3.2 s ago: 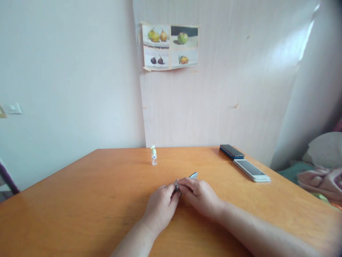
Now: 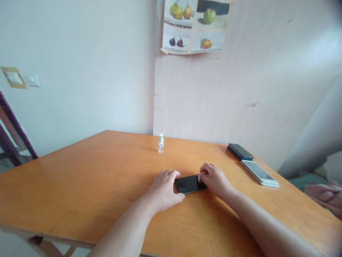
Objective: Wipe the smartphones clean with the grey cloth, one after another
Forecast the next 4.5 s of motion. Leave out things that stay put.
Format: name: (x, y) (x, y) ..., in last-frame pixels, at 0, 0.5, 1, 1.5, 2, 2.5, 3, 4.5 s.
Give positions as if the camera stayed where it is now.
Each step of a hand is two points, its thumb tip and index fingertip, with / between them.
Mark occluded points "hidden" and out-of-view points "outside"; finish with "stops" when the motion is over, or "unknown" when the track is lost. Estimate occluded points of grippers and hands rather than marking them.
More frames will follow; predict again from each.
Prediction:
grey cloth: (200, 178) (190, 177) (188, 176) (186, 178) (191, 182) (193, 191) (207, 183) (209, 182)
small black smartphone: (190, 184) (186, 185) (185, 185) (186, 184) (188, 184) (187, 183) (182, 172) hidden
left hand: (181, 195)/(181, 179) (183, 195)/(180, 175) (185, 196)/(179, 168) (186, 196)/(180, 171) (186, 197)/(181, 176) (185, 196)/(184, 180) (180, 177)/(174, 169) (181, 179)/(182, 178)
right hand: (202, 175)/(201, 174) (193, 183)/(188, 178) (192, 184)/(186, 176) (189, 191)/(184, 186) (195, 187)/(192, 191) (197, 189)/(194, 190) (205, 170)/(202, 168) unknown

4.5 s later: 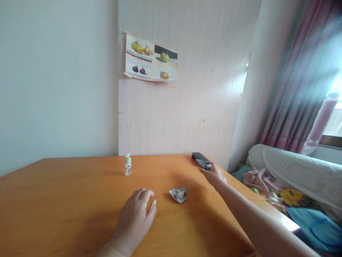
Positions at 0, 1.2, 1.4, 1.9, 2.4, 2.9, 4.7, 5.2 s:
grey cloth: (178, 195) (178, 195) (178, 195) (178, 195) (178, 195) (178, 195) (181, 196) (192, 213)
small spray bottle: (128, 165) (128, 165) (128, 165) (128, 165) (128, 165) (127, 165) (144, 155) (144, 155)
white smartphone: (213, 175) (213, 175) (213, 175) (213, 175) (213, 175) (213, 175) (213, 175) (207, 172)
white smartphone: (218, 183) (218, 183) (218, 183) (218, 183) (218, 183) (218, 183) (218, 183) (207, 174)
left hand: (152, 201)/(153, 200) (149, 202)/(150, 206) (148, 202)/(149, 206) (148, 200)/(147, 204) (133, 188)/(128, 185) (133, 171)/(125, 171) (186, 192)/(184, 188) (125, 189)/(123, 188)

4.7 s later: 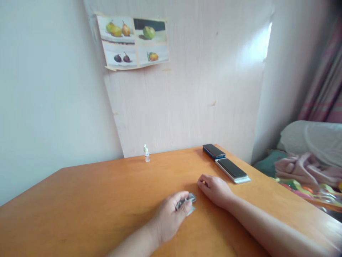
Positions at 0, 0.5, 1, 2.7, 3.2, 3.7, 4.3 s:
grey cloth: (187, 204) (202, 226) (202, 226) (202, 226) (202, 226) hidden hidden
small black smartphone: (231, 168) (227, 167) (179, 183) (66, 195) stops
white smartphone: (234, 174) (222, 169) (169, 189) (69, 197) stops
white smartphone: (236, 180) (221, 171) (172, 190) hidden (54, 223) (38, 239) (38, 239)
large black smartphone: (214, 150) (214, 150) (214, 150) (208, 149) (208, 152) (177, 175) (99, 182)
left hand: (190, 203)/(190, 195) (120, 202)/(121, 199) (49, 211)/(53, 211) unknown
right hand: (200, 182)/(200, 184) (224, 173)/(233, 168) (180, 192)/(181, 181) (206, 153)/(219, 143) (208, 161)/(215, 156) (178, 185)/(179, 171) (97, 193)/(112, 177)

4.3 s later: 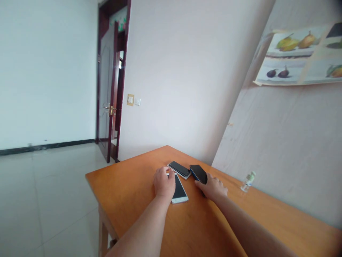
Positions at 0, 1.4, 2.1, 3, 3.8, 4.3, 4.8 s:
small black smartphone: (180, 168) (180, 168) (173, 167) (180, 158) stops
large black smartphone: (199, 173) (149, 168) (148, 173) stops
white smartphone with blue back: hidden (167, 167) (158, 162) stops
dark grey smartphone: hidden (198, 176) (198, 176) (195, 172) (176, 167) stops
left hand: (170, 170)/(170, 170) (157, 161)/(159, 161) (162, 162)/(164, 163) (170, 168)/(169, 168) (172, 166)/(171, 168) (177, 169)/(176, 171) (184, 175)/(184, 175)
right hand: (198, 182)/(207, 175) (172, 181)/(171, 174) (171, 172)/(174, 163) (192, 175)/(199, 172) (175, 173)/(180, 167) (231, 183)/(228, 185) outside

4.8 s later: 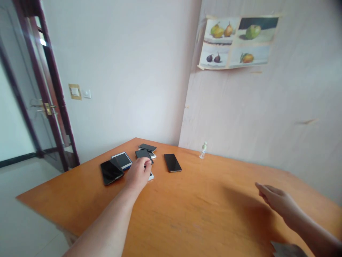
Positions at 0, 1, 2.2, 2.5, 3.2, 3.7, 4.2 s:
long black smartphone: (173, 163) hidden (207, 194) (205, 195) (208, 196) (210, 196) (209, 191)
translucent brown phone case: (173, 164) hidden (206, 195) (205, 197) (208, 197) (210, 197) (209, 192)
right hand: (256, 183)/(262, 197) (245, 185)/(245, 196) (246, 186)/(244, 192) (248, 185)/(247, 192) (219, 223)/(220, 185) (222, 222)/(221, 182) (223, 222)/(222, 179)

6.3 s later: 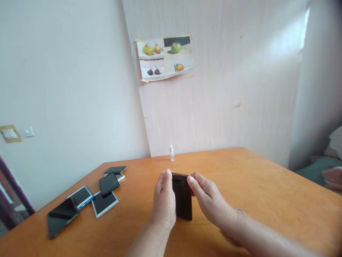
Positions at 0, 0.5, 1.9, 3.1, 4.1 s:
long black smartphone: (182, 196) (182, 193) (180, 195) (172, 196) (189, 181)
translucent brown phone case: (182, 195) (182, 191) (183, 179) (168, 177) (172, 182)
left hand: (171, 171)/(176, 178) (172, 172)/(178, 180) (177, 171)/(176, 183) (162, 166)/(165, 171) (161, 169)/(166, 169)
right hand: (190, 179)/(192, 191) (194, 185)/(186, 177) (198, 184)/(194, 185) (189, 187)/(189, 190) (206, 167)/(208, 173)

